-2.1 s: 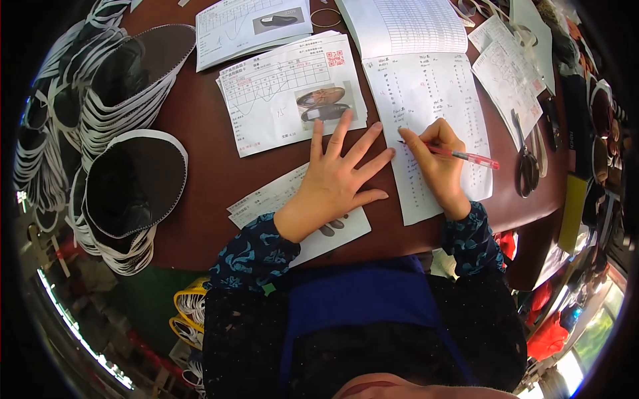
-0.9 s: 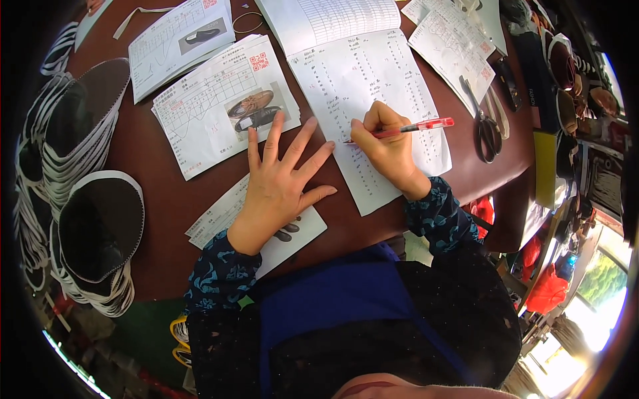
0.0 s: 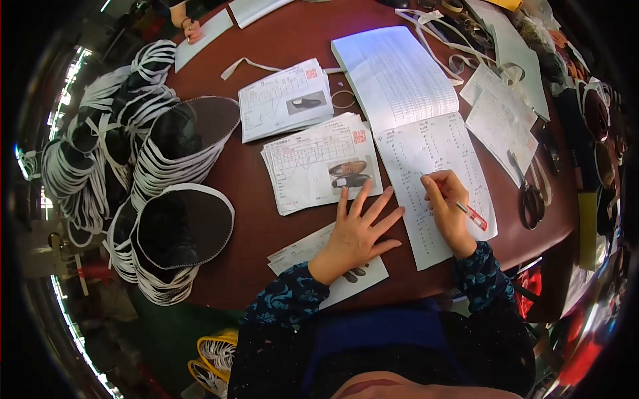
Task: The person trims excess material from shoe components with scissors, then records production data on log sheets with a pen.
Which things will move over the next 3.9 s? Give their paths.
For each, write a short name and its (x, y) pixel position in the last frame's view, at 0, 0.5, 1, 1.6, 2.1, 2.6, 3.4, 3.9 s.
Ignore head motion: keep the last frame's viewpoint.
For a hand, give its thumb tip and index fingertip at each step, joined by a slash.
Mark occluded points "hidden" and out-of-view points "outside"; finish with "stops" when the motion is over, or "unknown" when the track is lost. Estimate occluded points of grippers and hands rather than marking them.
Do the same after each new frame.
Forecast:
left hand: (399, 244)/(403, 211) (379, 218)/(390, 200) (345, 202)/(343, 182) (338, 190)/(339, 180) stops

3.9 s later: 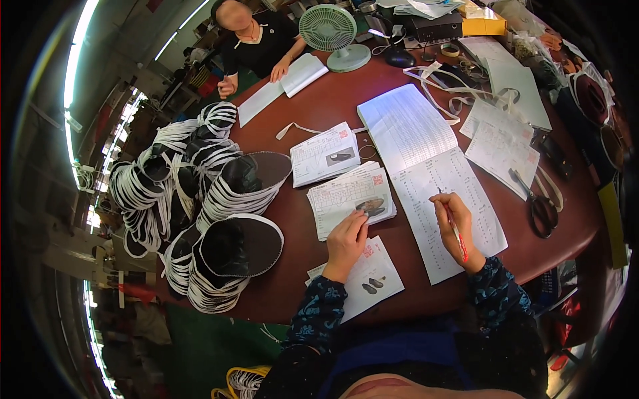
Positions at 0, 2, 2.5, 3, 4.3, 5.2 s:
red pen: (453, 225) (456, 225) (456, 227) (454, 227) (453, 227) (491, 209)
right hand: (438, 202)/(435, 201) (444, 204)/(442, 209) (439, 203)/(440, 211) (431, 206)/(436, 209) (430, 208)/(433, 210) (475, 198)/(477, 183)

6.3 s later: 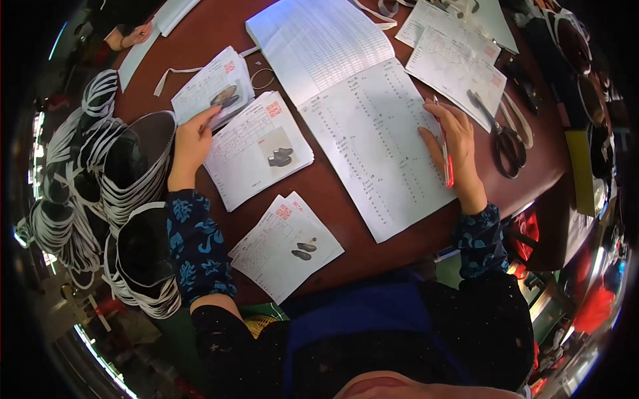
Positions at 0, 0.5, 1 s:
red pen: (445, 145) (447, 148) (431, 134)
left hand: (206, 126)/(218, 107) (366, 189)/(362, 157) (373, 194)/(368, 163)
right hand: (426, 131)/(429, 107) (427, 132)/(431, 112) (384, 120)/(387, 125)

